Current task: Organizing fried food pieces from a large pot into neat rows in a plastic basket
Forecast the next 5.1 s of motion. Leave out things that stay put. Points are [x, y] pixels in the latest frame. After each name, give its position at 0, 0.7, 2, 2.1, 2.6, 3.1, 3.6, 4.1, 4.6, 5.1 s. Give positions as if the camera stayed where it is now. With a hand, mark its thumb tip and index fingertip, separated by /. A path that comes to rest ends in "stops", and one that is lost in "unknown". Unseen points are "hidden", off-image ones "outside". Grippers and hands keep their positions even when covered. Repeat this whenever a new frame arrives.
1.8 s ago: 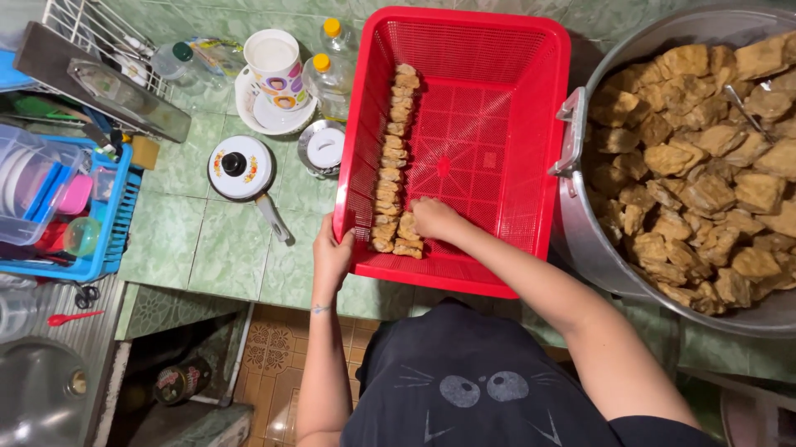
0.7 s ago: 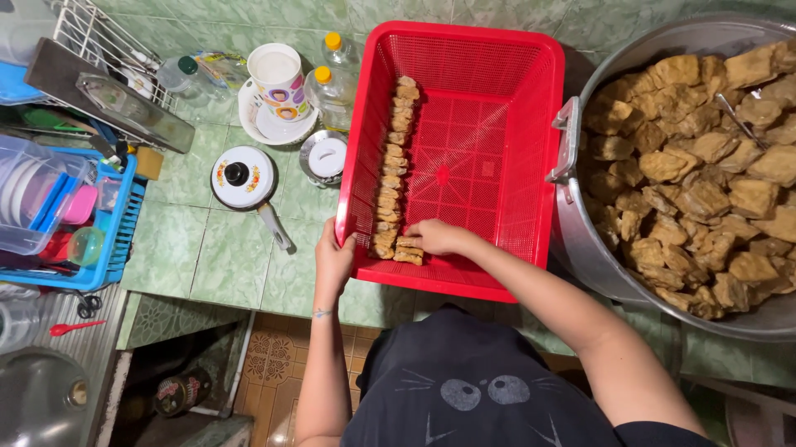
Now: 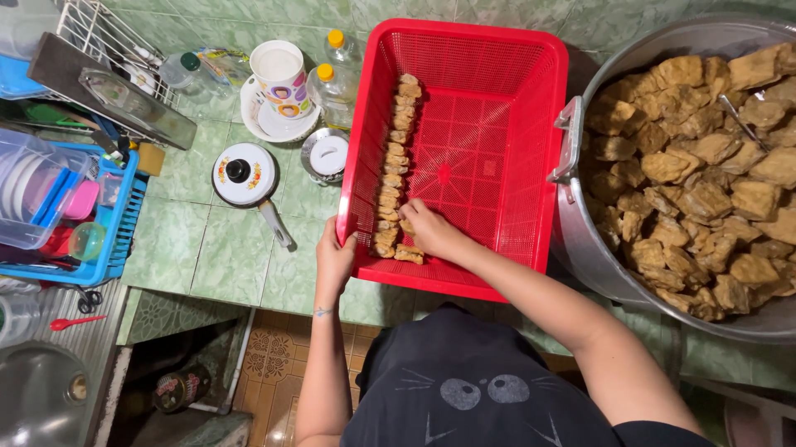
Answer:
fried tofu piece: [408, 227] [406, 243] stops
fried tofu piece: [755, 199] [755, 199] [755, 199] [755, 199] [757, 194] [760, 189] [763, 183] [734, 203] [693, 195] [651, 184]
right hand: [415, 243]/[402, 222] [405, 242]/[398, 233] [637, 208]/[637, 183] [722, 223]/[738, 201] [702, 215]/[749, 174] [693, 222]/[726, 189] [738, 196]/[778, 174] [717, 225]/[737, 202] [682, 192]/[722, 187] [647, 183]/[678, 180]

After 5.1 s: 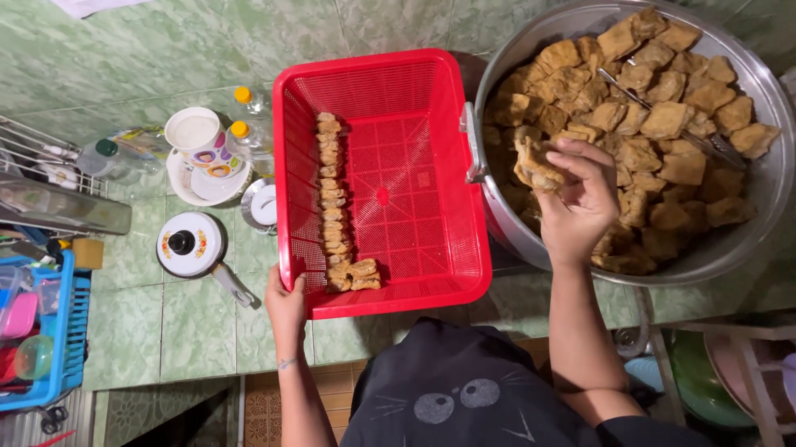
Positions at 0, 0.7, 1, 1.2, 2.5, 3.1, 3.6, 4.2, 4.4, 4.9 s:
fried tofu piece: [536, 164] [463, 168] [458, 171] [454, 171] [362, 255] stops
right hand: [529, 165]/[552, 156] [449, 175]/[477, 164] [445, 179]/[472, 168] [442, 179]/[466, 166] [383, 260]/[368, 254] [359, 259]/[355, 254] [364, 261]/[357, 255] [367, 206]/[356, 197] [440, 171]/[428, 161] [598, 180]/[596, 172]

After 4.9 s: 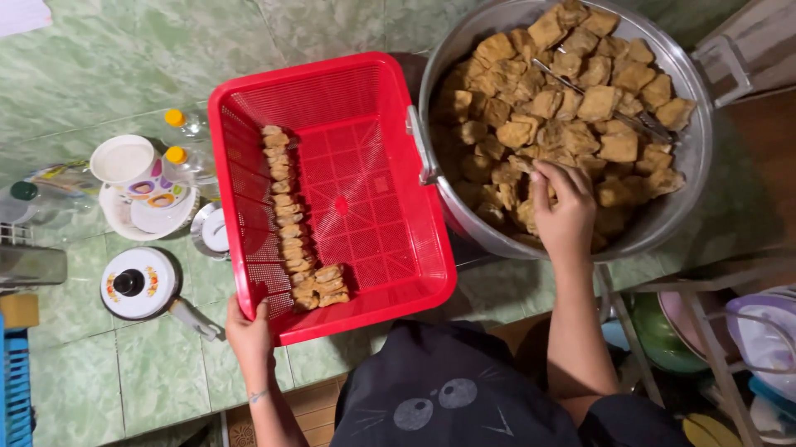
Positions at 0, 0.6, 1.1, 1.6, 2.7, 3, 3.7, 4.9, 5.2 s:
fried tofu piece: [598, 103] [598, 103] [593, 95] [593, 90] [500, 153] [481, 165] [406, 194] [331, 253] [326, 256]
right hand: [538, 173]/[536, 165] [595, 101]/[618, 80] [582, 101]/[622, 68] [589, 102]/[605, 82] [490, 168]/[519, 139] [474, 181]/[499, 153] [403, 206]/[413, 146] [329, 242]/[327, 242] [325, 245]/[325, 238]

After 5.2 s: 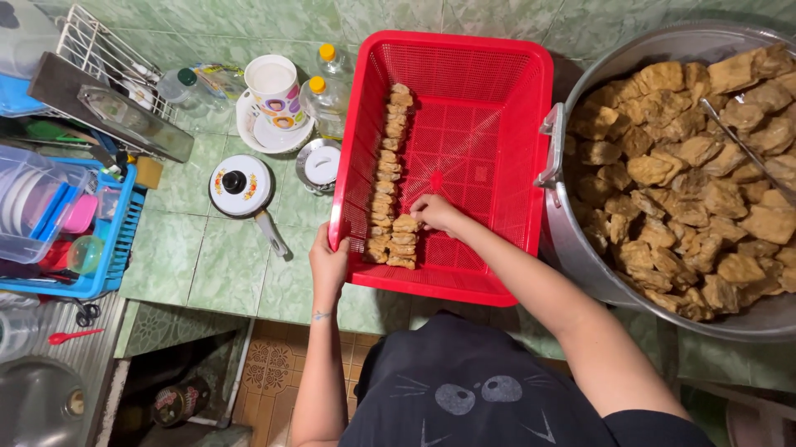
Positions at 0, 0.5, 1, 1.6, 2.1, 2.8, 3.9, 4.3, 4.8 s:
right hand: [410, 213]/[411, 207] [407, 214]/[407, 218] [405, 218]/[405, 219] [397, 209]/[400, 216] [396, 212]/[401, 221] [680, 176]/[673, 160] [784, 240]/[794, 226] outside [752, 75]/[768, 103]

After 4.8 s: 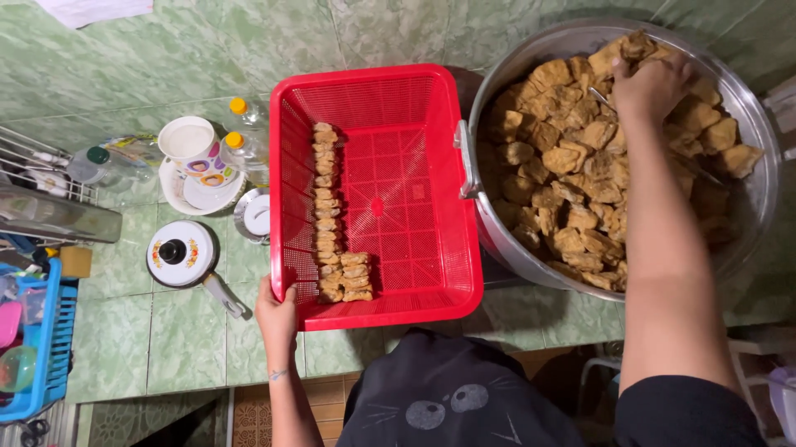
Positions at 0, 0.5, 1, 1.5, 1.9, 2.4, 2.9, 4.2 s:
fried tofu piece: [607, 58] [598, 58] [590, 77] [558, 162] [491, 187] [441, 197] [440, 203] [356, 209]
right hand: [617, 58]/[637, 79] [590, 69]/[608, 67] [602, 75]/[604, 75] [579, 156]/[563, 164] [513, 174]/[485, 179] [436, 210]/[461, 181] [431, 210]/[451, 196] [357, 222]/[348, 201]

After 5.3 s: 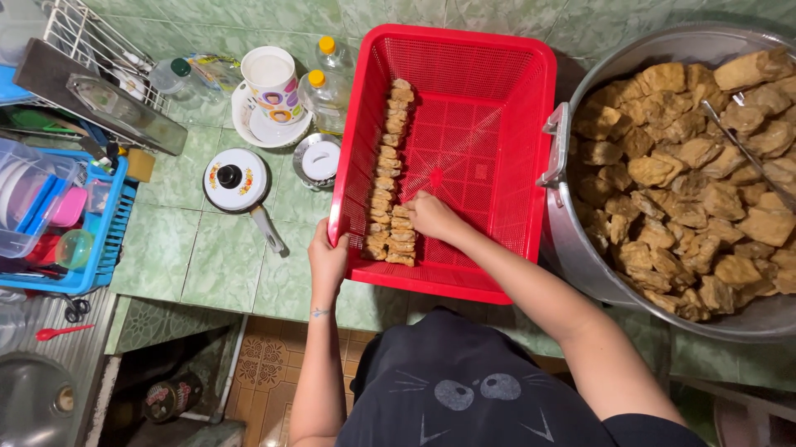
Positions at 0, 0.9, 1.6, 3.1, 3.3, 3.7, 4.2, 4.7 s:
fried tofu piece: [598, 120] [598, 120] [598, 120] [598, 120] [598, 120] [611, 121] [614, 131] [718, 191]
right hand: [409, 218]/[403, 213] [411, 220]/[392, 201] [494, 169]/[484, 150] [661, 145]/[665, 125] [626, 120]/[635, 102] [606, 132]/[619, 115] [612, 142]/[628, 125] [738, 197]/[709, 192]

